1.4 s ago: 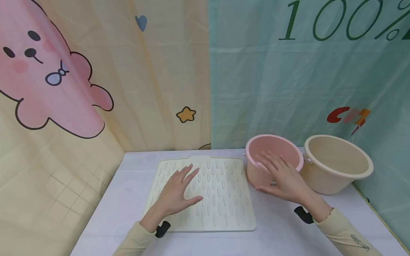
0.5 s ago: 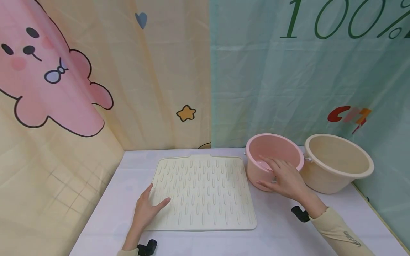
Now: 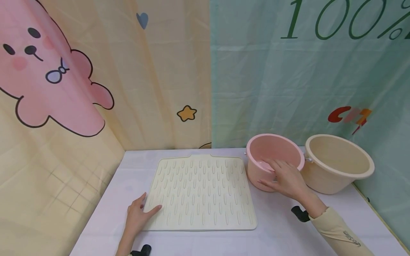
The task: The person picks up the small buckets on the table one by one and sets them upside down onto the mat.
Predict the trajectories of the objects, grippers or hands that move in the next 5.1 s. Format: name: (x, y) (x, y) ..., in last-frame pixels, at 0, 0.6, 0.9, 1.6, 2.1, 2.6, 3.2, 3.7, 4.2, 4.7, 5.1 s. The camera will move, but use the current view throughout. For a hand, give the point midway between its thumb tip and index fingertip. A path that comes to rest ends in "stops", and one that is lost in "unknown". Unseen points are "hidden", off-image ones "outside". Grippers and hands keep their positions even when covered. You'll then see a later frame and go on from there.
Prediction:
small pink plastic bucket: (274, 161) (274, 161) (274, 161) (274, 161) (273, 161) (269, 158) (259, 155) (248, 153) (236, 152) (222, 154) (213, 155)
right hand: (261, 173) (265, 178) (266, 179) (267, 179) (267, 178) (263, 176) (254, 173) (244, 172) (232, 172) (221, 174) (213, 175)

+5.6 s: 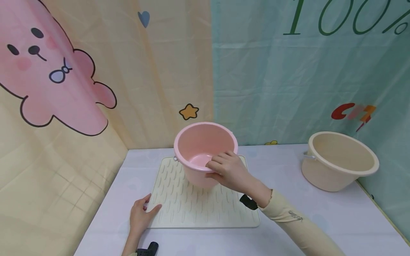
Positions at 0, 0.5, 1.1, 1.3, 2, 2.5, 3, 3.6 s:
small pink plastic bucket: (206, 154) (198, 157) (194, 159) (193, 160) (188, 161) (187, 164) (186, 168) (185, 172)
left hand: (152, 201) (152, 202) (154, 192) (157, 184) (168, 179) (163, 178) (155, 168) (155, 171)
right hand: (205, 175) (199, 177) (197, 180) (197, 180) (191, 180) stops

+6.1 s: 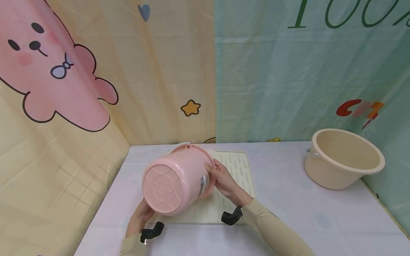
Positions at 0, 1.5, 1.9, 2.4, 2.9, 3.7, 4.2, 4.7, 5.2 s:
right hand: (202, 162) (198, 174) (193, 177) (193, 184) (196, 186) (195, 189) (196, 189) (196, 194) (197, 194)

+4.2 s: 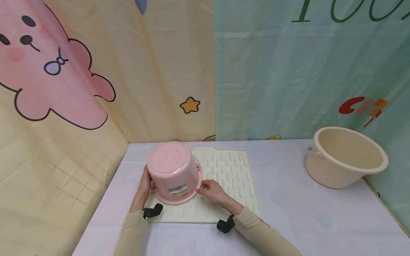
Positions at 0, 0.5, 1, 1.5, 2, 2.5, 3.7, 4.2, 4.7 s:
left hand: (150, 164) (151, 162) (153, 164) (153, 169) (152, 170) (149, 164) (149, 167) (140, 192) (152, 203)
right hand: (195, 189) (196, 193) (196, 193) (196, 193) (197, 193) (200, 188) (245, 154) (286, 143) (318, 139)

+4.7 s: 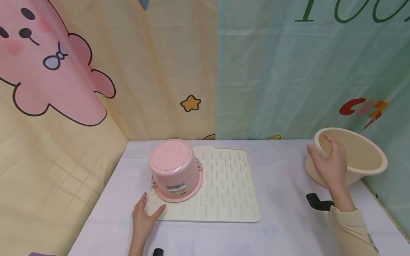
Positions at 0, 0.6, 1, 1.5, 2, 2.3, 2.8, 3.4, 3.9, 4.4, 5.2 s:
beige plastic bucket: (345, 157) (345, 157) (345, 157) (344, 158) (343, 158) (342, 155) (335, 146) (309, 142) (288, 145) (273, 145) (262, 145)
right hand: (318, 140) (328, 150) (325, 157) (328, 165) (328, 162) (328, 160) (321, 157) (298, 159) (280, 164) (268, 165) (257, 163)

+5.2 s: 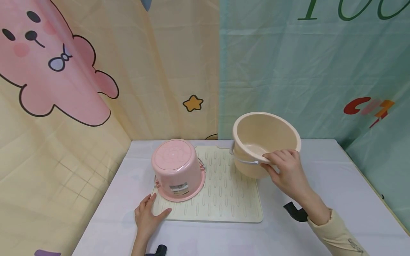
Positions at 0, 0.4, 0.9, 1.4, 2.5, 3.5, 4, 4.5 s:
beige plastic bucket: (265, 144) (262, 145) (261, 145) (256, 148) (249, 163) (245, 172) (241, 177) (237, 176)
left hand: (160, 203) (158, 202) (159, 194) (209, 188) (224, 174) (217, 171) (215, 173) (215, 176)
right hand: (259, 163) (260, 164) (256, 163) (254, 166) (264, 163) (268, 158) (265, 164) (259, 168)

